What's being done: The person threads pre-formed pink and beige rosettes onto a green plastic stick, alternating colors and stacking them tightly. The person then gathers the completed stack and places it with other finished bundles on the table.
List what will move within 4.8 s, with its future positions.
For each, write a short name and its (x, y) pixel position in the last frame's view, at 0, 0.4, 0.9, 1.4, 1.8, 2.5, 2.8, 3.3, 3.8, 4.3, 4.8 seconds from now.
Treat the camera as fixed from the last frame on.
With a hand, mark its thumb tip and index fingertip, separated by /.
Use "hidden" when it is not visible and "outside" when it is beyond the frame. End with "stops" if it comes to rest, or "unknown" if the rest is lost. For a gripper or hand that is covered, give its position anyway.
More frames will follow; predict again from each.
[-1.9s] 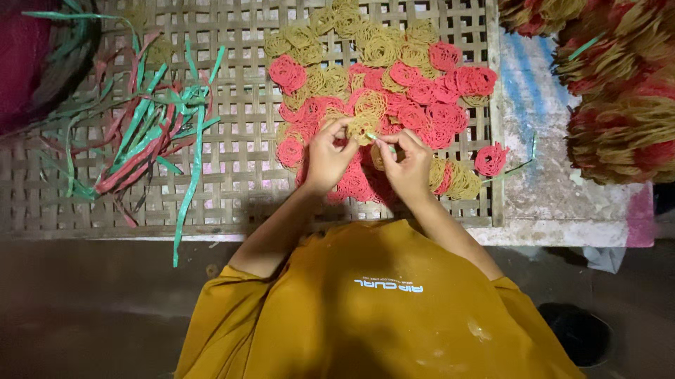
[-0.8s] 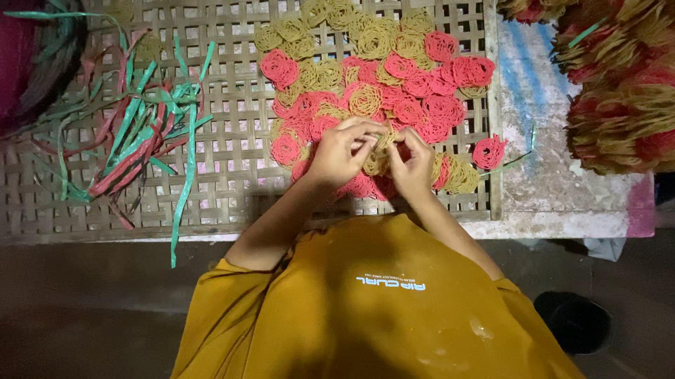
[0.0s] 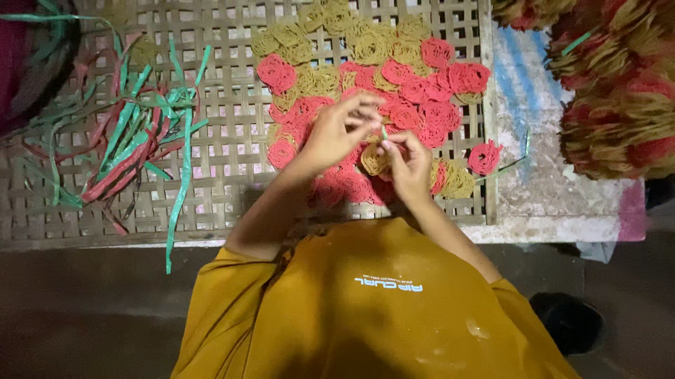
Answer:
beige rosette: (356, 98) (358, 91) (369, 117) (376, 135) (374, 143) (379, 153) (381, 154) (380, 151) hidden hidden hidden
pink rosette: hidden hidden hidden hidden hidden (356, 99) (356, 99) (352, 94) (357, 107) (368, 120) (368, 129)
left hand: (371, 127)/(377, 105) (355, 100)/(362, 83) (358, 128)/(364, 114) (368, 133)/(374, 124) (366, 134)/(367, 127) (320, 96)/(328, 71) (341, 96)/(345, 67) (344, 95)/(341, 88) (344, 111)/(341, 110) (366, 130)/(365, 126) (362, 125)/(367, 122)
right hand: (387, 142)/(384, 140) (388, 139)/(386, 135) (378, 133)/(379, 134) (378, 140)/(379, 138) (383, 144)/(390, 125) (396, 137)/(393, 133) (397, 135)/(395, 133) (397, 132)/(394, 131) (372, 126)/(374, 125) (373, 127)/(377, 127) (386, 127)/(386, 115)

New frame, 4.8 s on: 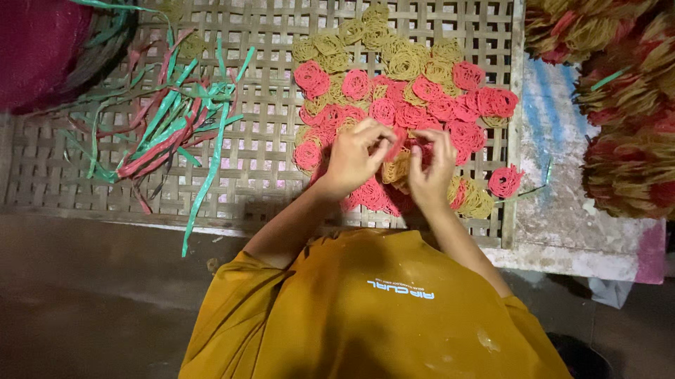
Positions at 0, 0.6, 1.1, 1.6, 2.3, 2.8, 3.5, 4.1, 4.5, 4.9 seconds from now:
green plastic strip with threaded rosettes: (428, 187) (439, 189) (437, 193) (434, 193) (434, 193) (434, 194) (439, 202) (432, 196) stops
pink rosette: (394, 144) (407, 165) (402, 167) hidden hidden hidden hidden hidden hidden hidden
pink rosette: (384, 111) (384, 111) (384, 118) (387, 139) (393, 143) (395, 150) (392, 169) (390, 186) (393, 182) (388, 173)
beige rosette: hidden hidden (404, 68) (404, 68) (404, 68) (404, 68) (404, 68) (404, 68) (409, 64) (381, 117)
left hand: (389, 140)/(394, 137) (370, 115)/(376, 103) (377, 119)/(378, 103) (378, 140)/(382, 125) (384, 147)/(391, 130) (377, 153)/(390, 147) (383, 192)/(388, 172) (376, 91)/(380, 77) (408, 68)/(410, 54) (371, 114)/(382, 96)
right hand: (412, 144)/(413, 133) (427, 150)/(424, 149) (416, 153)/(416, 151) (400, 147)/(404, 148) (396, 150)/(401, 151) (403, 153)/(406, 148) (373, 182)/(370, 179) (392, 170)/(389, 172) (411, 164)/(406, 161) (395, 138)/(395, 138)

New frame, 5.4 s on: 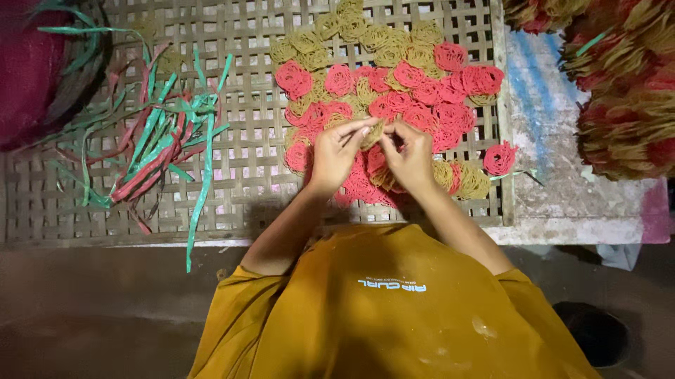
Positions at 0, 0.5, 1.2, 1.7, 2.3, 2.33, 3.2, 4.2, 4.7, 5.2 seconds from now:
beige rosette: (372, 135) (377, 161) hidden hidden hidden hidden hidden hidden hidden hidden
beige rosette: (388, 55) (388, 55) (370, 88) (376, 132) (371, 114) (372, 114) (380, 132) (377, 163) hidden hidden
beige rosette: hidden hidden (386, 54) (386, 54) (386, 54) (386, 54) (386, 54) (390, 54) (390, 113) (371, 157)
left hand: (365, 130)/(374, 119) (386, 98)/(393, 80) (348, 71)/(362, 65) (376, 142)/(370, 123) (359, 122)/(353, 117) (360, 123)/(354, 118) (365, 136)/(375, 129) (382, 58)/(381, 46) (373, 123)/(387, 107) (381, 127)/(387, 123)
right hand: (382, 133)/(382, 129) (386, 141)/(380, 142) (383, 126)/(379, 130) (401, 133)/(396, 136) (386, 133)/(384, 137) (386, 132)/(384, 137) (382, 137)/(377, 136) (393, 137)/(389, 137) (388, 125)/(383, 124) (383, 140)/(378, 137)

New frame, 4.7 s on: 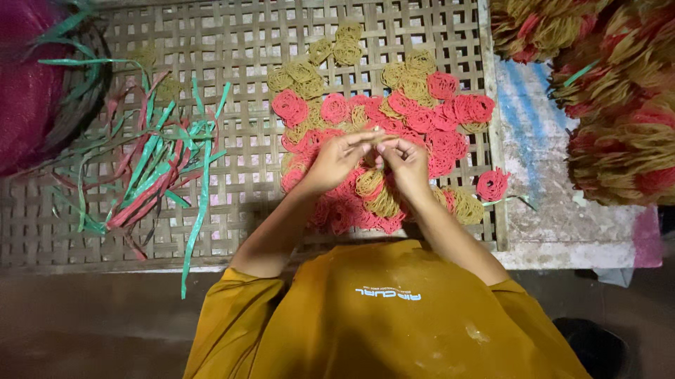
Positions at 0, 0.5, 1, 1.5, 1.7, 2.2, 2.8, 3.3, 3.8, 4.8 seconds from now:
beige rosette: (384, 138) (366, 181) (370, 183) hidden hidden hidden hidden hidden hidden hidden
beige rosette: (395, 76) (395, 76) (393, 74) (364, 123) (362, 126) (372, 143) (366, 179) hidden hidden hidden
beige rosette: (320, 51) (320, 51) (320, 51) (320, 51) (320, 51) (320, 51) (320, 51) (338, 80) (364, 130) (363, 178)
left hand: (368, 147)/(381, 131) (376, 151)/(381, 147) (397, 78)/(391, 55) (351, 122)/(363, 111) (351, 130)/(363, 118) (361, 148)/(376, 136) (352, 103)/(354, 86) (327, 74)/(328, 62) (350, 134)/(358, 122) (302, 66)/(316, 51)
right hand: (383, 147)/(378, 146) (377, 163)/(373, 160) (392, 166)/(385, 164) (373, 151)/(369, 153) (373, 153)/(367, 154) (373, 150)/(368, 152) (371, 163)/(366, 161) (374, 158)/(370, 159) (367, 151)/(363, 152) (373, 158)/(369, 154)

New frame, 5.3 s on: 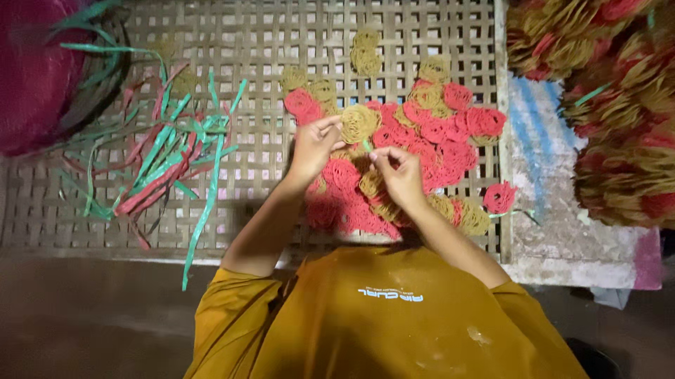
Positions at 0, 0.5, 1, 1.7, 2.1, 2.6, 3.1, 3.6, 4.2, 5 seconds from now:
beige rosette: (358, 123) (366, 138) (367, 145) (369, 159) (370, 156) (369, 155) (371, 159) (375, 163) (375, 169) (376, 181)
left hand: (340, 125)/(346, 115) (355, 147)/(362, 133) (355, 153)/(359, 139) (356, 162)/(366, 153) (365, 171)/(367, 152) (362, 168)/(362, 148) (364, 174)/(366, 152) (363, 173)/(364, 160) (362, 172)/(366, 166) (364, 127)/(360, 106)
right hand: (375, 154)/(370, 157) (378, 156)/(374, 159) (374, 157)/(376, 160) (372, 164)/(376, 166) (376, 166)/(376, 164) (376, 169)/(379, 170) (379, 168)/(382, 168) (378, 170)/(380, 171) (374, 175)/(377, 175) (389, 166)/(385, 162)

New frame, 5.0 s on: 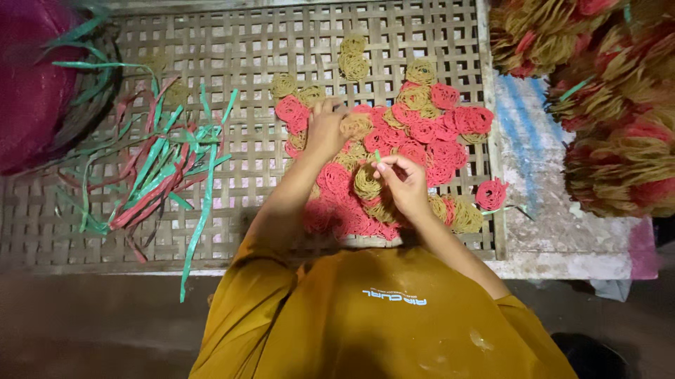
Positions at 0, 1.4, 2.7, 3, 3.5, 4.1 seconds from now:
beige rosette: (354, 126) (357, 154) (367, 184) (362, 187) hidden hidden
beige rosette: (311, 97) (311, 97) (311, 97) (306, 91) (300, 81) (366, 146)
left hand: (354, 130)/(349, 109) (346, 164)/(350, 147) (371, 162)/(372, 157) (321, 101)/(325, 75) (310, 84)/(309, 88) (362, 154)/(374, 139)

